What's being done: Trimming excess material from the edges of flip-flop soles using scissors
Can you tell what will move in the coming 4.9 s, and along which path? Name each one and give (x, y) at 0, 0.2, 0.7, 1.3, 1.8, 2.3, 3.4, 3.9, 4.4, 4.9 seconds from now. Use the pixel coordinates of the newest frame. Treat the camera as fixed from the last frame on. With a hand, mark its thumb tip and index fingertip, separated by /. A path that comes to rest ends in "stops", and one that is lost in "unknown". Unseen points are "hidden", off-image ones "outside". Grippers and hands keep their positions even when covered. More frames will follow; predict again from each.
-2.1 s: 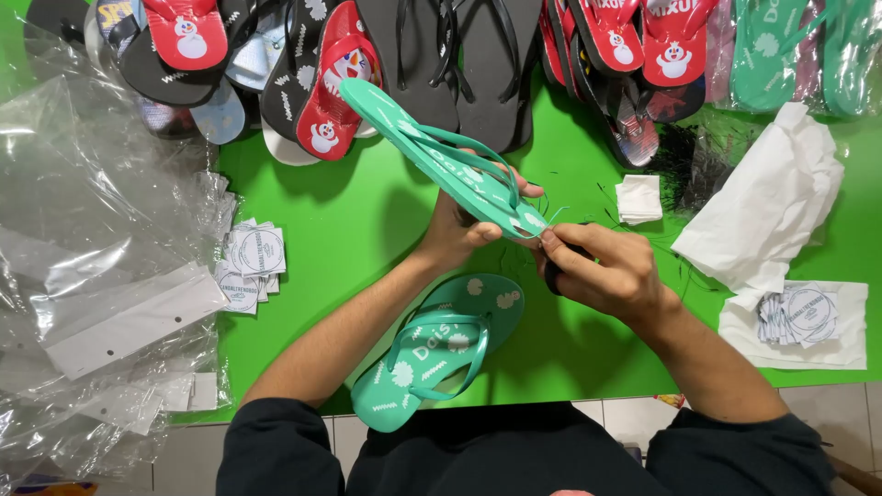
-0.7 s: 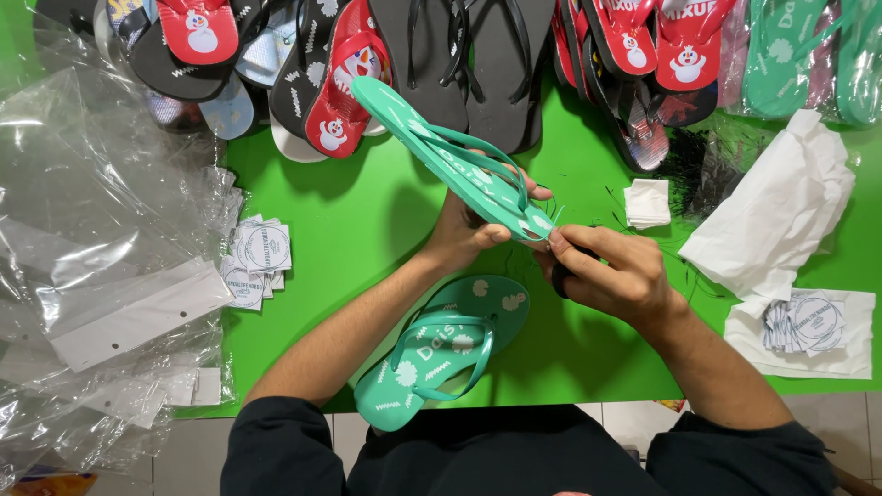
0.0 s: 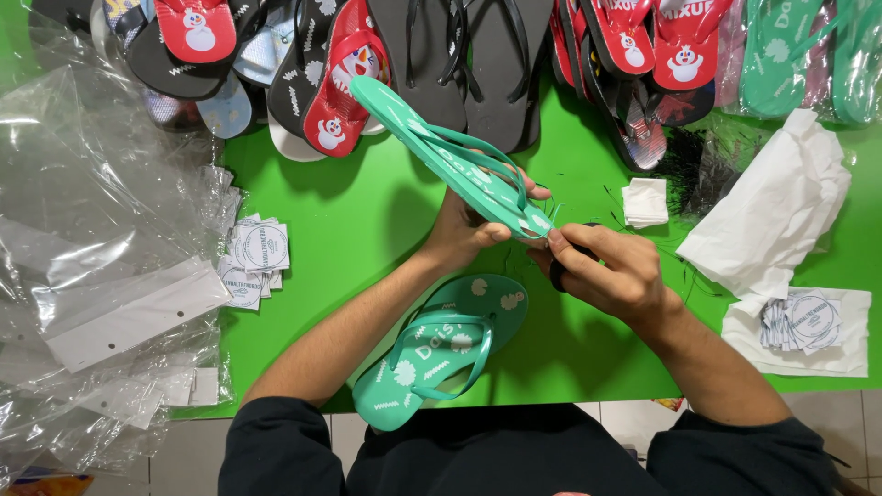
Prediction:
left hand: (512, 233)/(518, 174) (510, 233)/(518, 174) (514, 242)/(521, 175) (463, 201)/(479, 159) (470, 207)/(476, 161) (469, 201)/(475, 158) (477, 200)/(482, 139) (482, 202)/(483, 142) (480, 206)/(476, 156) (484, 209)/(476, 162)

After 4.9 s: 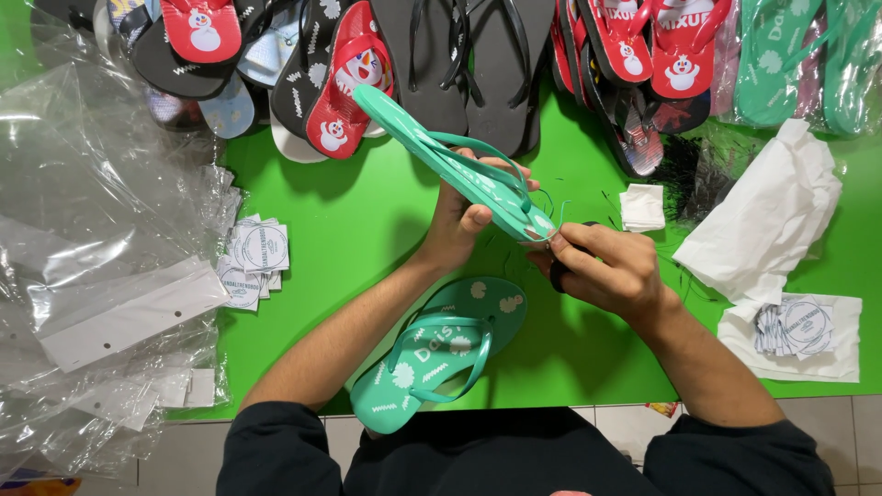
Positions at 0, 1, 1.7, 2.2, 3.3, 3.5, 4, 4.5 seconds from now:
left hand: (486, 212)/(478, 165) (485, 206)/(482, 151) (483, 205)/(474, 158) (487, 209)/(475, 165) (488, 200)/(480, 142) stops

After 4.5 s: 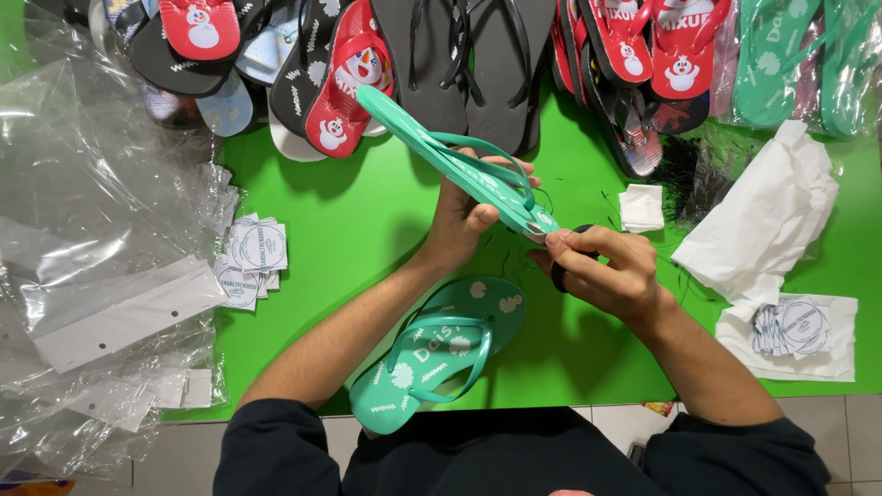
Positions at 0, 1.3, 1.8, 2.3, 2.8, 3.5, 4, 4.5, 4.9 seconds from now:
left hand: (491, 210)/(481, 143) (503, 219)/(481, 163) (504, 221)/(481, 166) (503, 222)/(484, 164) (505, 224)/(485, 170) (507, 227)/(484, 174) (506, 225)/(483, 173) (510, 232)/(485, 176) (511, 233)/(485, 176)

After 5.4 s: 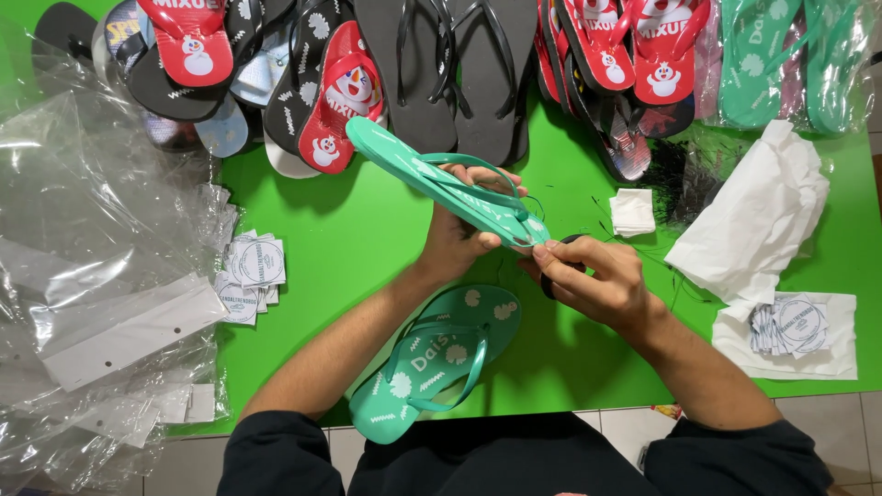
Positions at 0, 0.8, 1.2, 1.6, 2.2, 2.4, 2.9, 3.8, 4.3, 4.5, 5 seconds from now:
left hand: (502, 241)/(473, 186) (503, 240)/(472, 186) (506, 241)/(472, 185) (506, 241)/(473, 185) (512, 244)/(474, 186) (512, 245)/(473, 187) (511, 245)/(473, 187) (513, 250)/(476, 190) (512, 252)/(476, 191) stops

